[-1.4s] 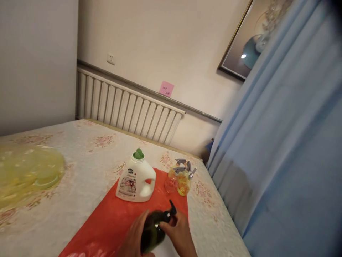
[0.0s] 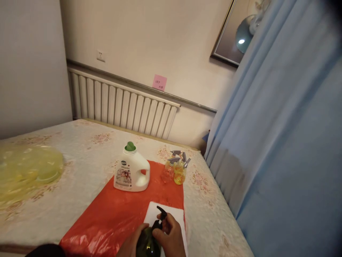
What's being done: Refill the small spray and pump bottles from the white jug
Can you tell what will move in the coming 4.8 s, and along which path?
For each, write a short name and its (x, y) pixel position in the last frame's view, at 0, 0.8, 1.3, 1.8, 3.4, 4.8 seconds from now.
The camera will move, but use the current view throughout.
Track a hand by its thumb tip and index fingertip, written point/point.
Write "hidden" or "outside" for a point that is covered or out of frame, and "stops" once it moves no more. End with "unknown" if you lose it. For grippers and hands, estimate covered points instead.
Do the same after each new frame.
dark green bottle: (148, 244) (146, 252) (147, 252) (147, 253) (146, 252) (138, 239)
black pump head with white tube: (160, 218) (159, 224) (161, 224) (160, 225) (157, 224) (173, 204)
left hand: outside/(149, 224) outside/(153, 234) outside/(153, 232) outside/(153, 232) outside/(148, 231) (134, 255)/(139, 219)
right hand: (155, 232)/(156, 219) (154, 238)/(154, 224) (151, 240)/(156, 216) (152, 239)/(157, 217) (156, 238)/(155, 220) (172, 206)/(174, 201)

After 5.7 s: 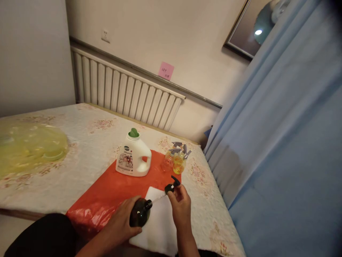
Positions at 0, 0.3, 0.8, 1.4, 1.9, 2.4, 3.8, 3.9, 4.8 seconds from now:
dark green bottle: (139, 213) (140, 215) (141, 216) (146, 216) (146, 216) (141, 212) (134, 188) (134, 187) (130, 192)
black pump head with white tube: (170, 188) (173, 188) (179, 188) (169, 194) (174, 191) (179, 190) (165, 179) (164, 180) (163, 188)
left hand: (135, 226)/(141, 198) (136, 229)/(142, 199) (137, 229)/(143, 199) (140, 231)/(147, 200) (140, 232)/(147, 201) (137, 224)/(142, 196) (134, 193)/(132, 177) (134, 194)/(131, 177) (127, 203)/(126, 181)
right hand: (170, 190)/(171, 184) (171, 190)/(172, 185) (178, 189)/(179, 187) (170, 194)/(171, 194) (170, 193)/(171, 194) (180, 188)/(182, 190) (167, 182)/(164, 179) unknown

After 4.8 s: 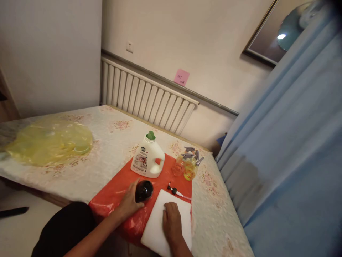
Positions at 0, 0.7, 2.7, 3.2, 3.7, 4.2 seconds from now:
left hand: (141, 201)/(140, 180) (95, 195)/(92, 198) unknown

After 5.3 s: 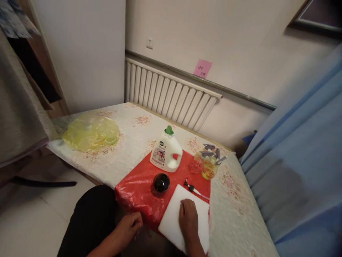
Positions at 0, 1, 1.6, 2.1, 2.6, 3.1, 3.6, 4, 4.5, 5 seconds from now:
left hand: (143, 223)/(139, 227) (141, 223)/(139, 226) (142, 222)/(139, 225) (143, 221)/(139, 226) (144, 221)/(139, 226) (143, 221)/(139, 226) (143, 221)/(139, 226) (144, 198)/(141, 207) (142, 195)/(141, 199) (133, 192)/(132, 195)

